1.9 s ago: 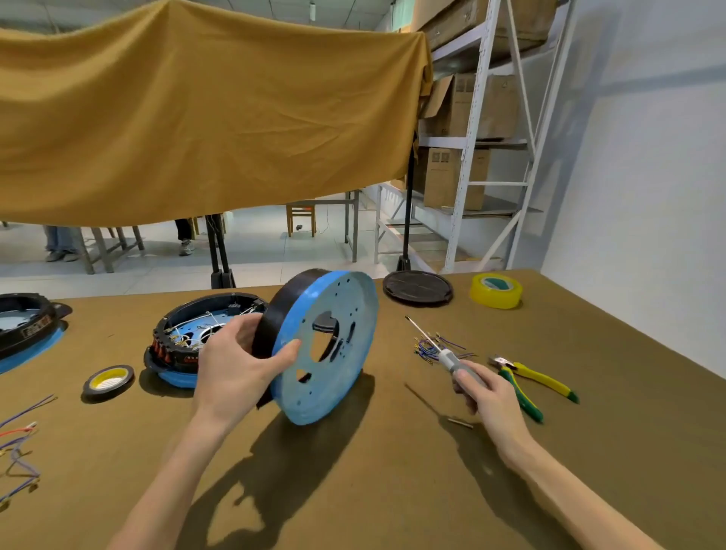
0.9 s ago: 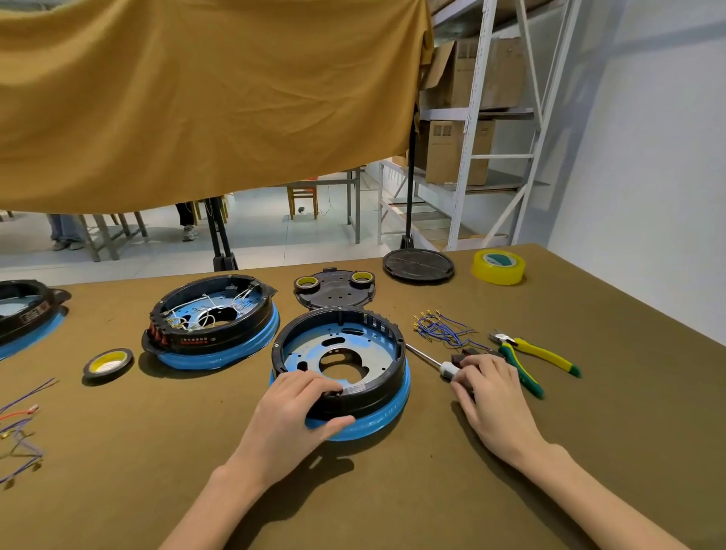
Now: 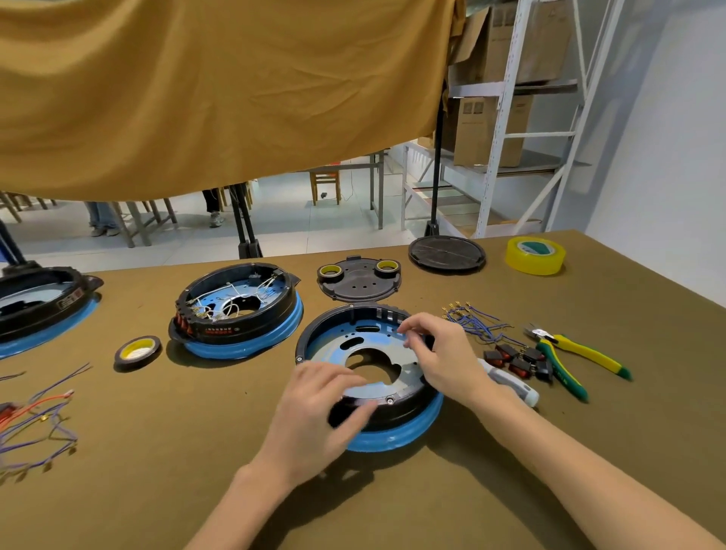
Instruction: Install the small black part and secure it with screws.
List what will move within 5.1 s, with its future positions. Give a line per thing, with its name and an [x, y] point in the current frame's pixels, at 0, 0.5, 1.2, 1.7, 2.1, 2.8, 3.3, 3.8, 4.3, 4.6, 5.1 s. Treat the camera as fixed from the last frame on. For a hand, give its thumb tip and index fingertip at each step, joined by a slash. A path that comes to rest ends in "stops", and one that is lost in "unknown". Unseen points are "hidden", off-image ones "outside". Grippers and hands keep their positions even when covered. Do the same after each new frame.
round blue and black appliance housing without wires: [370, 374] [367, 371] [359, 372] [348, 370] [343, 367] [345, 366] [350, 357] stops
gray and white screwdriver: [497, 375] [497, 375] [497, 375] [497, 375] [497, 375] [497, 375] [474, 358] [466, 369] stops
left hand: [375, 404]/[368, 384] [309, 389]/[307, 363] [365, 407]/[367, 391] [391, 394]/[395, 373] [370, 396]/[375, 376] [373, 396]/[375, 378] [395, 375]/[390, 366] [396, 374]/[388, 364] [396, 374]/[389, 364] [398, 372]/[394, 364] [397, 378]/[394, 370]
right hand: [407, 334]/[397, 332] [406, 327]/[395, 327] [430, 318]/[434, 318] [418, 335]/[410, 333] [399, 346]/[399, 340] [422, 332]/[419, 327] [479, 350]/[478, 347] [480, 350]/[488, 372] [521, 383]/[513, 380] [491, 344]/[477, 341] [416, 348]/[404, 340]

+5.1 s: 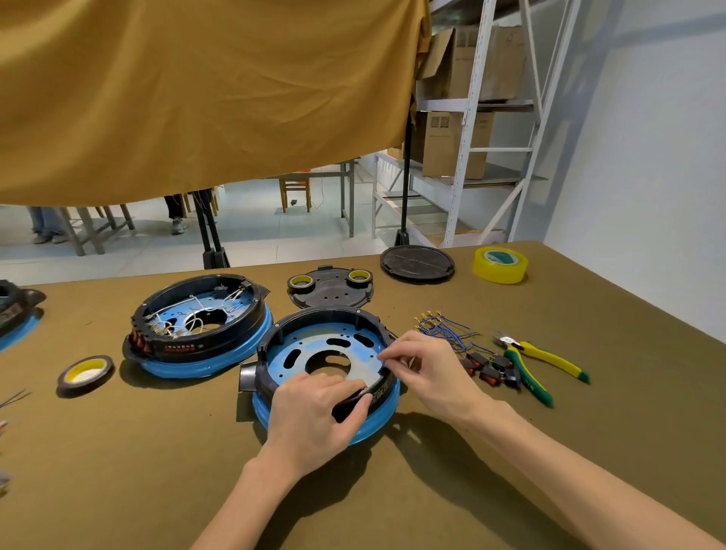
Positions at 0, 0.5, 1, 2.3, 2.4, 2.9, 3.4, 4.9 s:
round blue and black appliance housing without wires: [327, 375] [325, 374] [328, 374] [323, 380] [318, 382] [329, 388] [372, 400] [377, 402]
long silver screw: [423, 398] [423, 398] [423, 398] [423, 398] [423, 398] [390, 384] [351, 367] [286, 379]
left hand: [372, 393]/[368, 384] [373, 396]/[368, 387] [394, 391]/[393, 367] [259, 346]/[265, 356] [252, 349]/[263, 357] [246, 354]/[271, 381] [288, 377]/[296, 404] [286, 379]/[298, 407]
right hand: [390, 361]/[377, 353] [387, 366]/[375, 362] [429, 326]/[411, 328] [413, 354]/[418, 359] [415, 355]/[422, 357] [434, 371]/[436, 375] [342, 340]/[342, 338] [286, 375]/[292, 378]

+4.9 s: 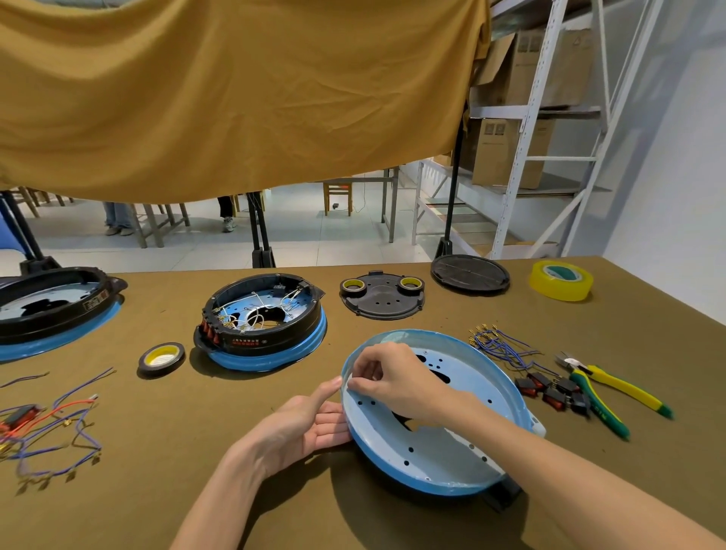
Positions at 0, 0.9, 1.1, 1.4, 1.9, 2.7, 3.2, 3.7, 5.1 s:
round blue and black appliance housing without wires: [437, 414] [435, 416] [436, 416] [435, 416] [435, 417] [436, 416] [435, 415] [429, 412] [403, 400]
gray and white screwdriver: [537, 428] [537, 428] [537, 428] [537, 428] [537, 428] hidden hidden hidden [400, 402]
long silver screw: [348, 382] [354, 388] [351, 388] [345, 386] [347, 385] [347, 386] [349, 384] [350, 384] [324, 381]
left hand: [349, 382]/[355, 410] [349, 385]/[357, 411] [349, 384]/[356, 409] [349, 384]/[356, 410] [351, 385]/[355, 411] [351, 385]/[354, 409] [354, 385]/[355, 406] [353, 382]/[353, 404] [325, 377]/[330, 397]
right hand: [347, 378]/[353, 381] [349, 388]/[350, 379] [349, 386]/[353, 383] [345, 383]/[352, 380] [344, 384]/[352, 383] [346, 383]/[349, 382] [351, 381]/[350, 381] [369, 364]/[367, 358] [390, 372]/[398, 365]

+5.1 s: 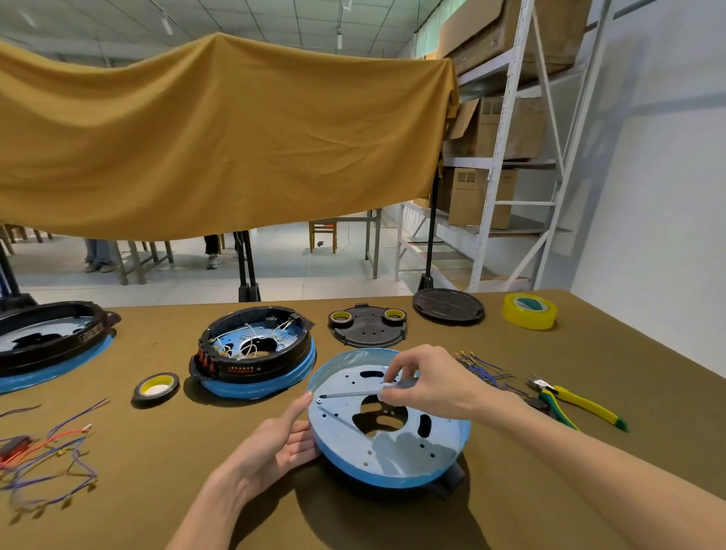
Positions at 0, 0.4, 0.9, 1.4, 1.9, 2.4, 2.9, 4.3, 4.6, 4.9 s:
gray and white screwdriver: [386, 391] [378, 389] [367, 373] [330, 346] [326, 345] [329, 347] [325, 347] [328, 342] stops
long silver screw: [319, 397] [318, 400] [318, 401] [323, 411] stops
left hand: [318, 398]/[320, 420] [318, 399]/[320, 425] [318, 399]/[321, 425] [327, 407]/[328, 434] [327, 405]/[327, 432] stops
right hand: [377, 388]/[384, 383] [371, 384]/[378, 380] [365, 376]/[366, 367] [310, 326]/[329, 323] [317, 326]/[312, 302] [304, 312]/[331, 306] [318, 323]/[322, 309] [320, 320]/[316, 294] [312, 319]/[316, 294] [308, 319]/[315, 293]

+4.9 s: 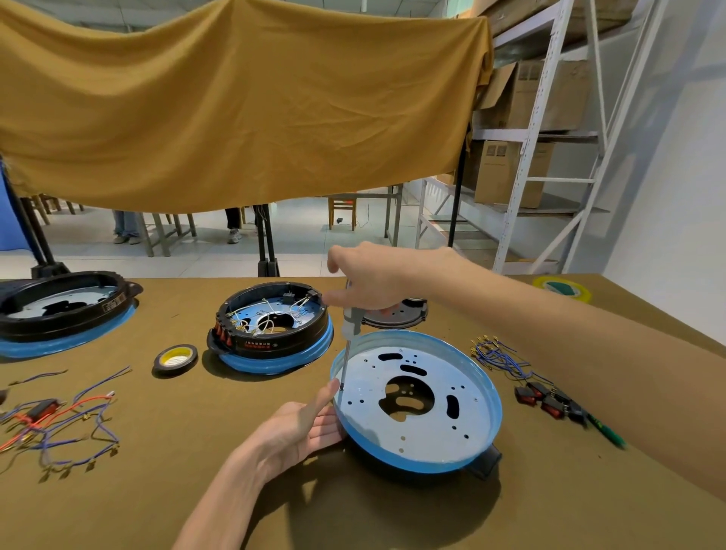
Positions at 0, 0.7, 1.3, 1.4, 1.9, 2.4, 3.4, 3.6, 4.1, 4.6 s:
right hand: [326, 297]/[334, 270] [330, 301]/[333, 274] [331, 302]/[329, 274] [337, 303]/[329, 273] [340, 307]/[339, 288] [341, 316]/[342, 299] [344, 320]/[338, 304] [340, 319]/[339, 308] [337, 314]/[343, 306] [333, 318]/[331, 308]

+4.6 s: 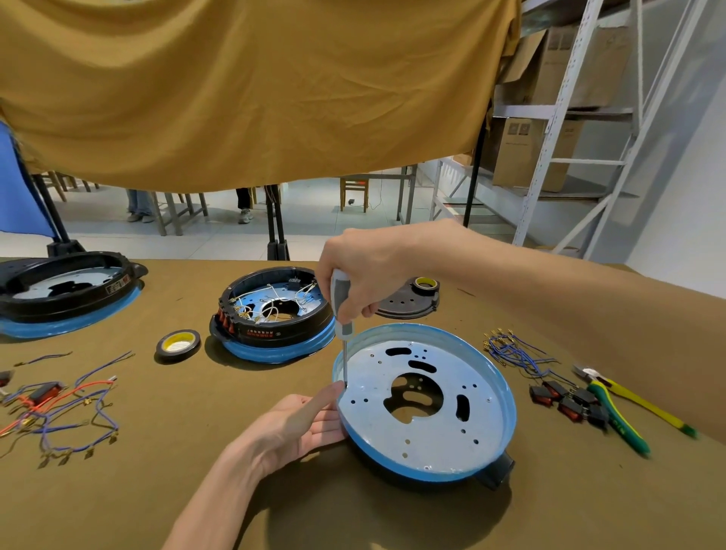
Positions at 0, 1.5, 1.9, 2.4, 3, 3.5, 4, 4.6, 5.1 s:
round blue and black appliance housing without wires: [423, 404] [410, 346] [405, 392] [404, 389] [418, 395] [405, 394] [403, 404] stops
gray and white screwdriver: [344, 324] [517, 386] [520, 386] [524, 386] [531, 386] stops
left hand: [349, 385]/[346, 399] [408, 398]/[410, 316] [437, 475]/[448, 406] [430, 431]/[415, 419] [397, 379]/[394, 362] [373, 334]/[368, 329] [364, 328]/[363, 334] [362, 333]/[365, 342] [358, 336]/[358, 340]
right hand: [337, 311]/[334, 299] [511, 385]/[512, 376] [466, 350]/[471, 350] [433, 377]/[424, 367] [441, 392]/[435, 388] [375, 369]/[382, 360] [368, 382]/[367, 352] [365, 390]/[366, 355] [362, 393]/[362, 359]

